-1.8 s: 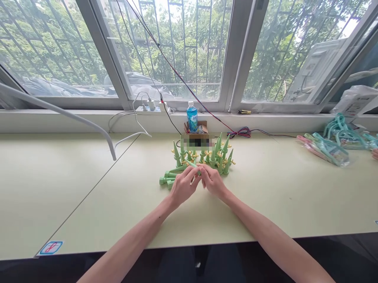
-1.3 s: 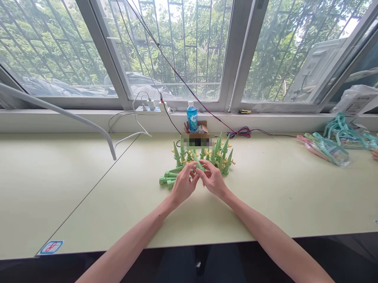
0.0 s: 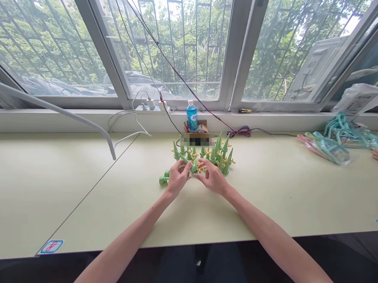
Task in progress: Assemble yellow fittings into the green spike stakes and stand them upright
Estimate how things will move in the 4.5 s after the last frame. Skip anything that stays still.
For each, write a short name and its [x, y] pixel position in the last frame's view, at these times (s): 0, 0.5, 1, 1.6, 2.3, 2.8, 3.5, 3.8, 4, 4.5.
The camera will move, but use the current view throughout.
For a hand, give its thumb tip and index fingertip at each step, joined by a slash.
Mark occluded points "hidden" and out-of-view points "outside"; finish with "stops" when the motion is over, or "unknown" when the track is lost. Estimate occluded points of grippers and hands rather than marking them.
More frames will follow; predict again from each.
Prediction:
left hand: [194, 162]/[190, 168] [197, 166]/[191, 171] [197, 165]/[192, 172] [197, 166]/[192, 172] [199, 168]/[195, 172] [198, 168]/[194, 172] [197, 167]/[193, 172] [194, 164]/[192, 167] [195, 164]/[194, 166] [197, 166]/[196, 167]
right hand: [195, 175]/[197, 161] [201, 173]/[197, 166] [201, 174]/[197, 169] [201, 176]/[200, 176] [202, 176]/[199, 173] [204, 176]/[202, 177] [203, 176]/[202, 177] [203, 171]/[201, 169] stops

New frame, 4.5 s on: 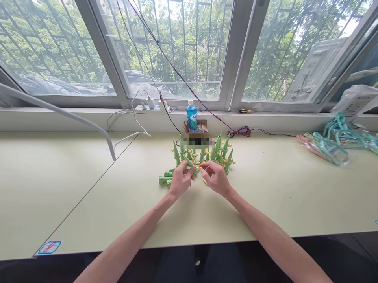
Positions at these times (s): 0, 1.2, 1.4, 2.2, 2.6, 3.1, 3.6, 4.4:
green spike stake: [193, 167] [193, 166] [193, 166] [192, 167] [193, 167] [195, 167] [196, 169] [199, 173]

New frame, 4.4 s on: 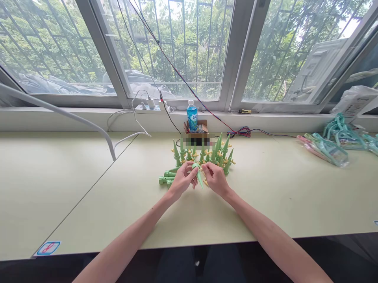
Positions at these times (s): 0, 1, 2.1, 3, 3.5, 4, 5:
green spike stake: [198, 174] [199, 168] [198, 167] [201, 166] [199, 172] [199, 173] [201, 166]
left hand: [200, 167]/[197, 166] [191, 162]/[195, 172] [203, 176]/[199, 173] [198, 166]/[197, 174] [199, 168]/[197, 178] [202, 174]/[201, 169] [195, 166]/[195, 177]

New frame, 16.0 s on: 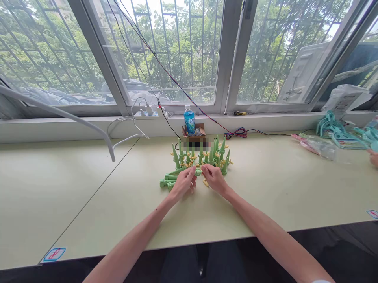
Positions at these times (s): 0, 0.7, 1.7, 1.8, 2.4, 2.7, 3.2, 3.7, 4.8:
left hand: [197, 167]/[195, 177] [200, 172]/[195, 179] [198, 169]/[197, 175] [195, 166]/[198, 179] [200, 171]/[200, 176] [201, 174]/[202, 174] [201, 176]/[203, 173] [195, 166]/[198, 180] [203, 178]/[196, 177]

